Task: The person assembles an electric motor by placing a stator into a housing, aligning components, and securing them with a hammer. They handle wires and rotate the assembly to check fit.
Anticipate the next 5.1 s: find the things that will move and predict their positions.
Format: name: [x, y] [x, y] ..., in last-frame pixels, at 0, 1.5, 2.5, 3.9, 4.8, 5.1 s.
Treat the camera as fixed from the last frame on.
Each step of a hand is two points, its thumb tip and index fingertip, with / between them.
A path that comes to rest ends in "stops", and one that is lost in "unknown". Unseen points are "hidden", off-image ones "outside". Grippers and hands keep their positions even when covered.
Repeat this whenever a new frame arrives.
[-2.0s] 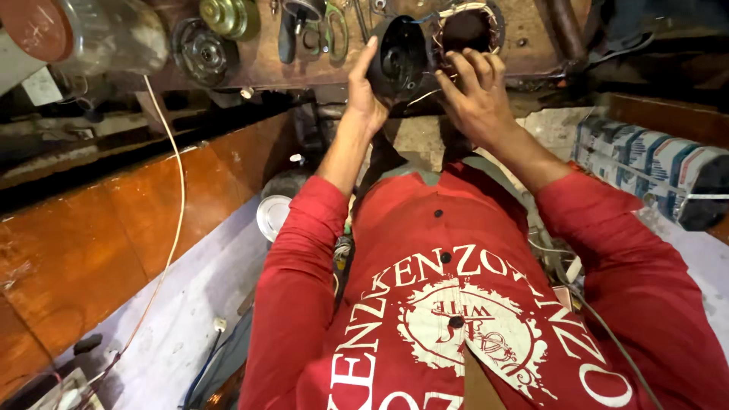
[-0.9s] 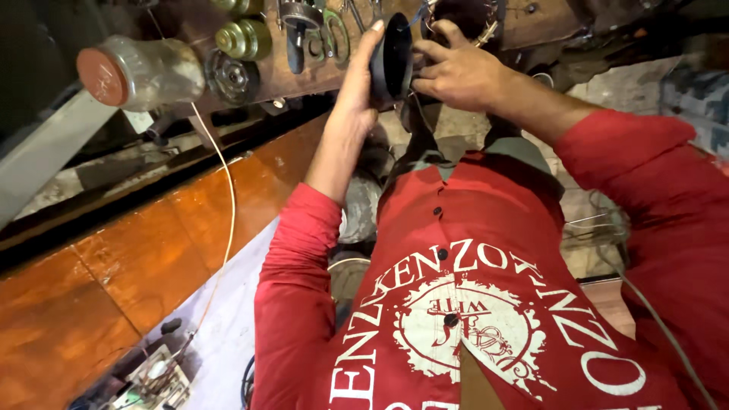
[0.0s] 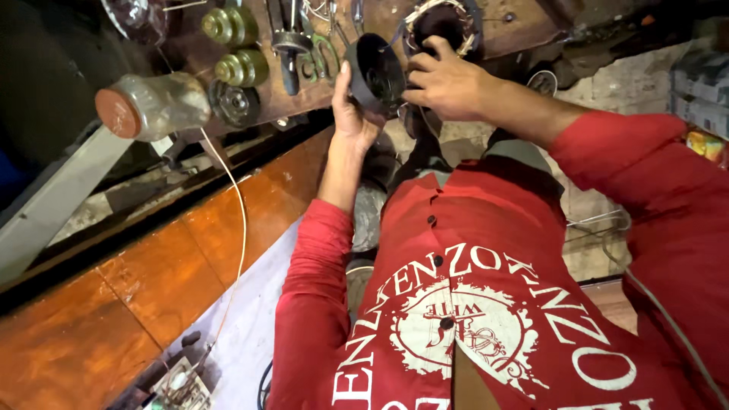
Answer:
dark round motor end cover: [376, 74] [393, 71] [398, 68] [376, 44] [388, 59] [408, 40]
thin stator lead wires: [406, 91] [413, 87] hidden [414, 71] [405, 94] [427, 80]
left hand: [343, 64]/[378, 53] [366, 52]/[394, 51] [383, 39]/[408, 49] [377, 66]/[372, 49] [396, 71]/[347, 47] [421, 57]/[368, 24]
right hand: [430, 100]/[408, 94] [425, 98]/[407, 96] [431, 100]/[425, 92] [414, 53]/[398, 39] [400, 111]/[402, 92] [414, 88]/[418, 84]

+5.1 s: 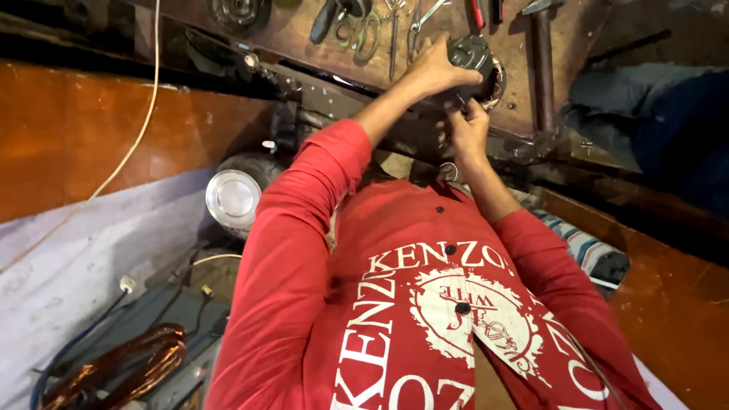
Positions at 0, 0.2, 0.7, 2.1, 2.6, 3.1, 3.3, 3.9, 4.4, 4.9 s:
dark round motor end cover: [469, 63] [474, 63] [469, 59] [476, 66] [475, 66] [477, 68] [481, 67] [497, 72] [487, 76] [474, 74]
thin stator lead wires: [461, 102] [461, 102] hidden hidden hidden hidden hidden hidden hidden [479, 112]
left hand: [476, 81]/[442, 27] [479, 80]/[461, 41] [476, 77]/[459, 42] [476, 96]/[467, 39] [480, 91]/[466, 39] [481, 96]/[467, 39] [483, 97]/[470, 39] [490, 105]/[500, 43] [481, 104]/[485, 44] [473, 93]/[469, 51]
right hand: [448, 102]/[450, 101] [457, 101]/[459, 96] [455, 100]/[461, 90] [449, 103]/[448, 100] [453, 105]/[451, 98] [456, 105]/[454, 100] [457, 103]/[454, 104] [456, 106]/[454, 110] [463, 108]/[456, 107] [476, 113]/[482, 103]

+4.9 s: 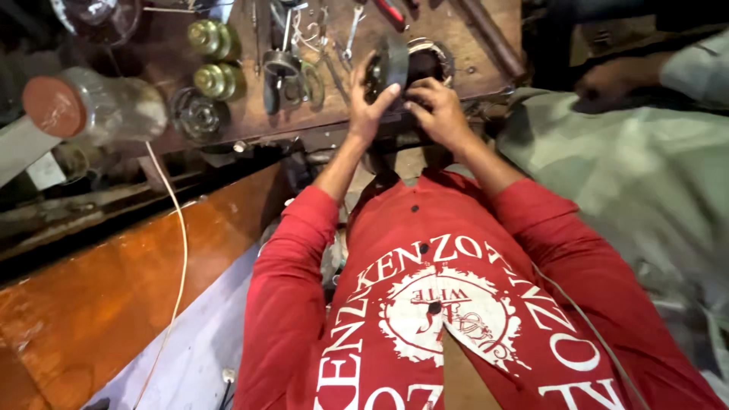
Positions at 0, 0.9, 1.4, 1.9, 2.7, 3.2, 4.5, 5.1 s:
dark round motor end cover: [387, 71] [362, 51] stops
left hand: [395, 88]/[373, 54] [326, 83]/[329, 81] [406, 107]/[407, 100] [414, 107]/[417, 100] [413, 111]/[418, 100] [413, 112]/[418, 101] [409, 80]/[408, 78] [410, 91]/[406, 86]
right hand: [408, 103]/[408, 91] [410, 93]/[414, 84] [429, 88]/[433, 83] [425, 115]/[418, 101] [427, 113]/[423, 92] [425, 113]/[427, 109] [415, 104]/[425, 82] [421, 99]/[423, 84]

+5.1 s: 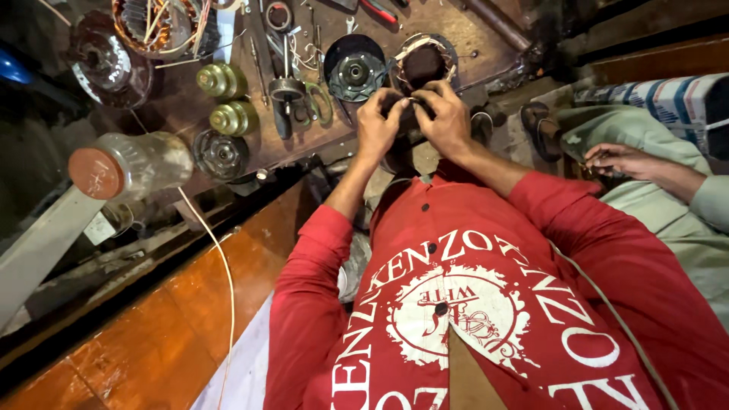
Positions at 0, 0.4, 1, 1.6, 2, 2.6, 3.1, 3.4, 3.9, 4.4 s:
dark round motor end cover: [354, 68] [354, 68] [358, 68] [382, 83] [364, 67] [364, 83] [380, 71] [392, 81] [402, 78] [392, 77]
left hand: [404, 101]/[399, 97] [401, 102]/[399, 103] [355, 94]/[347, 87] [386, 119]/[367, 105] [360, 54]/[381, 67] [341, 87]/[366, 81] [394, 95]/[366, 57] [414, 102]/[376, 67] [393, 96]/[378, 76] [411, 84]/[374, 62]
right hand: [415, 107]/[415, 92] [411, 107]/[413, 93] [419, 107]/[420, 93] [416, 104]/[413, 95] [414, 107]/[414, 95] [414, 109]/[411, 100] [411, 108]/[410, 100] [412, 107]/[411, 101] [416, 112]/[407, 111] [408, 109]/[401, 110]

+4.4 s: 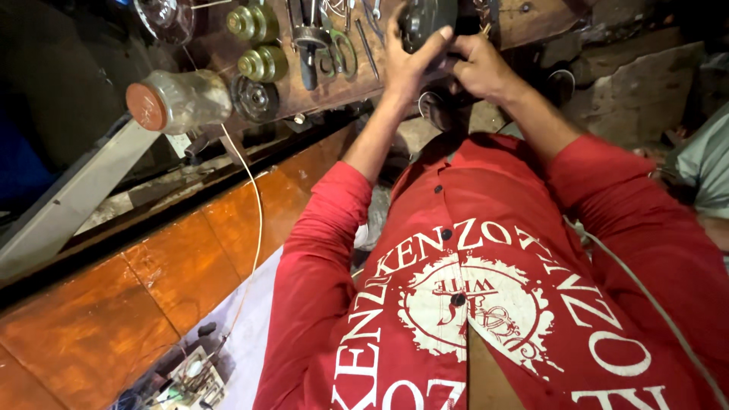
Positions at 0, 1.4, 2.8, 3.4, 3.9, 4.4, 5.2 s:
thin stator lead wires: hidden hidden hidden hidden [445, 59] [450, 74] [451, 56]
left hand: [445, 34]/[408, 2] [448, 31]/[412, 3] [445, 31]/outside [437, 27]/outside [442, 30]/outside [440, 25]/[422, 5] [440, 20]/[423, 1]
right hand: [441, 63]/[433, 63] [449, 56]/[437, 52] [433, 65]/[423, 57] [437, 63]/[433, 42] [452, 58]/[444, 49] [443, 90]/[459, 55] [456, 73]/[458, 48]

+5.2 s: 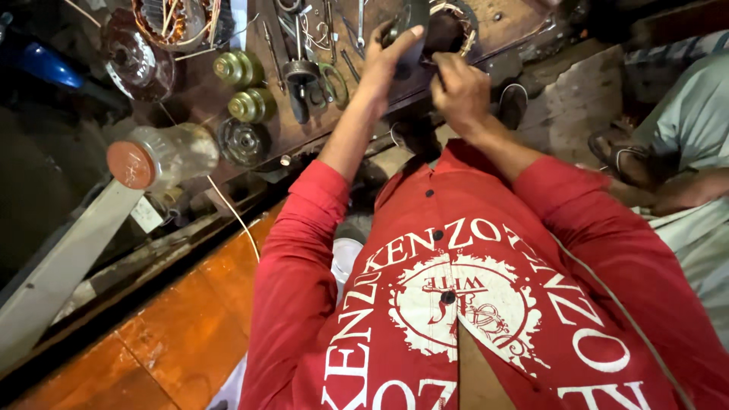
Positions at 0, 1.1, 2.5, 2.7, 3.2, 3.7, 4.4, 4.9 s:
dark round motor end cover: [409, 34] [414, 35] [418, 35] [421, 32] [425, 29] [420, 31] [425, 12] [433, 5]
left hand: [414, 33]/[396, 23] [428, 29]/[400, 16] [437, 32]/[394, 16] [409, 37]/[391, 20] [428, 77]/[432, 55] [431, 78]/[428, 65] [433, 74]/[427, 62] [437, 75]/[427, 60]
right hand: [436, 79]/[434, 56] [432, 57]/[420, 53] [433, 64]/[425, 50] [445, 63]/[433, 36] [451, 52]/[447, 39] [448, 33]/[450, 42] [451, 7]/[456, 7] [460, 59]/[473, 47]

